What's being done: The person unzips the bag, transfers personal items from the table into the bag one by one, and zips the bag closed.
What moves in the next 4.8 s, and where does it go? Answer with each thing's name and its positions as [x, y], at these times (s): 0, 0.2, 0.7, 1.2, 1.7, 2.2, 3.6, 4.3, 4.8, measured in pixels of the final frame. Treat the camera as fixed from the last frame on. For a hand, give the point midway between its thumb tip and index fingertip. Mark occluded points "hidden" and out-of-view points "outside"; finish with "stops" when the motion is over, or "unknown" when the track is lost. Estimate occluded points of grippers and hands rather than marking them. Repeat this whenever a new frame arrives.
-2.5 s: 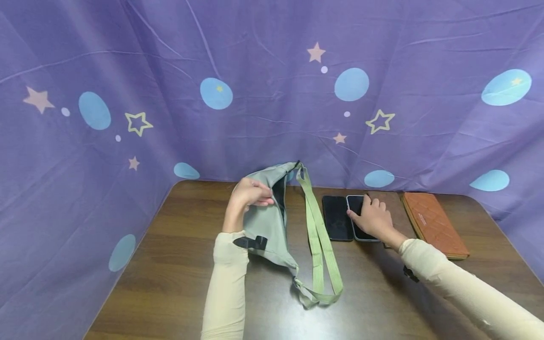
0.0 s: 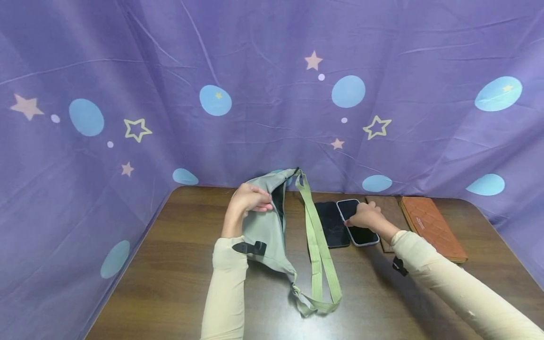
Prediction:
right hand: [347, 219] [347, 219] [346, 219] [346, 216] [347, 215] [346, 213] [354, 208] [357, 210] [359, 210]

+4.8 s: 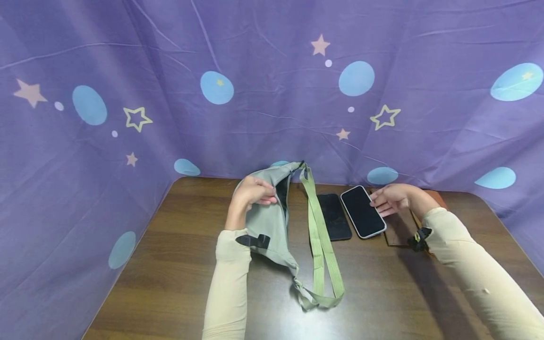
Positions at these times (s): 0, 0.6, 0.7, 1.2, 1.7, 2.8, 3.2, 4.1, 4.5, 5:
smartphone in a pale blue case: [363, 212] [362, 213] [361, 213] [361, 210] [358, 202] [334, 198] [320, 208] [304, 216] [299, 219] [297, 216]
right hand: [363, 204] [364, 205] [364, 206] [364, 204] [360, 198] [336, 193] [321, 202] [305, 207] [300, 210] [301, 209]

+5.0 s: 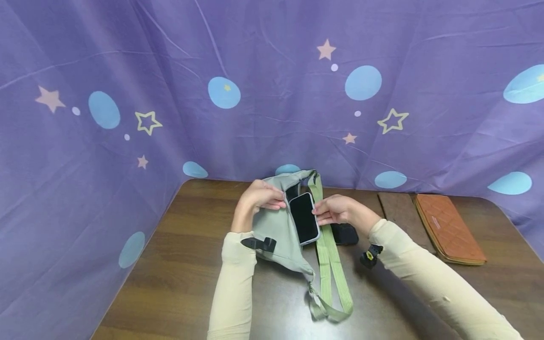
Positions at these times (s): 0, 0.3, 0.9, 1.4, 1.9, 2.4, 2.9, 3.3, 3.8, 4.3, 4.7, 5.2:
smartphone in a pale blue case: [303, 219] [302, 219] [303, 221] [302, 219] [301, 218] [299, 216] [297, 216] [296, 213] [293, 212] [290, 207] stops
right hand: [307, 212] [306, 213] [307, 214] [307, 213] [304, 211] [301, 209] [296, 209] [291, 210] [286, 208] stops

